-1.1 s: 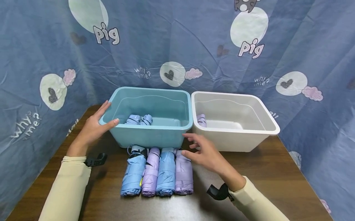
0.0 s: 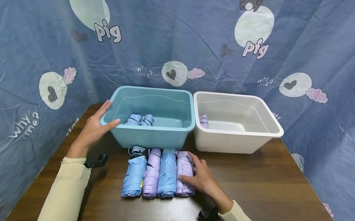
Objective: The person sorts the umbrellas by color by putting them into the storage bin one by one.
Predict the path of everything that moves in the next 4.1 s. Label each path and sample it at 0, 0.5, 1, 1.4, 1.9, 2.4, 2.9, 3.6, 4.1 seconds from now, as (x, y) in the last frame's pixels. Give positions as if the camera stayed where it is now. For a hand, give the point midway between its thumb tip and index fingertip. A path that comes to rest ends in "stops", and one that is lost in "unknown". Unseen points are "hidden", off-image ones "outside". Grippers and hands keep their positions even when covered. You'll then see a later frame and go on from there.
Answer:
purple folded umbrella: (185, 174) (186, 174) (187, 174) (189, 174) (200, 170) (208, 167) (218, 158) (226, 120) (226, 108)
right hand: (178, 163) (176, 164) (175, 167) (180, 165) (190, 162) (198, 160) (209, 150) (218, 113) (219, 101)

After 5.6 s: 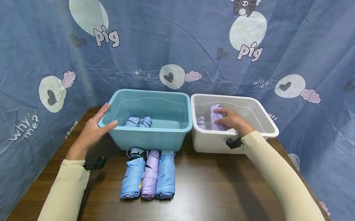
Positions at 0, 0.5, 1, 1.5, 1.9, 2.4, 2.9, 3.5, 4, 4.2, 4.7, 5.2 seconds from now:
purple folded umbrella: (218, 119) (219, 122) (220, 123) (219, 125) (223, 127) stops
right hand: (209, 116) (211, 121) (213, 123) (215, 122) (215, 121) (215, 118) (213, 110) (203, 113) (190, 125) (185, 131) (176, 146) (171, 157)

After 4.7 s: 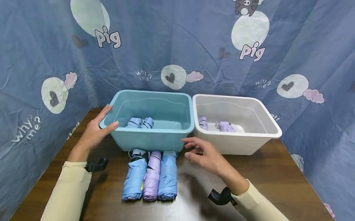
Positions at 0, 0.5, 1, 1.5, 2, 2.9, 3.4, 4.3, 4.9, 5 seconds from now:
blue folded umbrella: (168, 176) (168, 176) (168, 176) (168, 176) (168, 176) (171, 176) (175, 172) (175, 168) (176, 144) (174, 138)
right hand: (178, 147) (172, 158) (167, 162) (163, 163) (157, 165) (161, 167) (165, 162) (165, 159) (167, 137) (166, 133)

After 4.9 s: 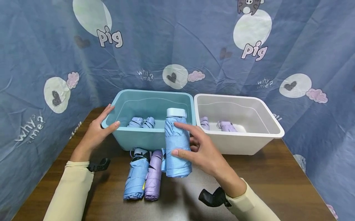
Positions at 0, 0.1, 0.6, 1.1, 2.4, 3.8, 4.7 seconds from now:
blue folded umbrella: (177, 144) (176, 138) (172, 120) (168, 106) (164, 113) (162, 124) (161, 124)
right hand: (168, 137) (167, 132) (163, 113) (161, 99) (155, 107) (157, 114) (154, 108)

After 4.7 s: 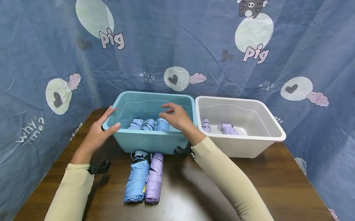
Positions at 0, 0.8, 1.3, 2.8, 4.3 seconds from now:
purple folded umbrella with yellow tag: (155, 178) (155, 178) (155, 178) (155, 178) (164, 179)
right hand: (155, 110) (161, 118) (160, 139) (149, 166) (154, 171)

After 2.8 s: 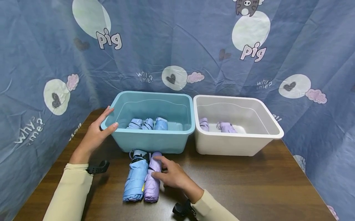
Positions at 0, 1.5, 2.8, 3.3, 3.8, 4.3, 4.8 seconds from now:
purple folded umbrella with yellow tag: (154, 177) (162, 177) (188, 168) (207, 150) (229, 130) (246, 111) (248, 110)
right hand: (147, 165) (153, 170) (180, 161) (200, 144) (221, 124) (240, 104) (242, 104)

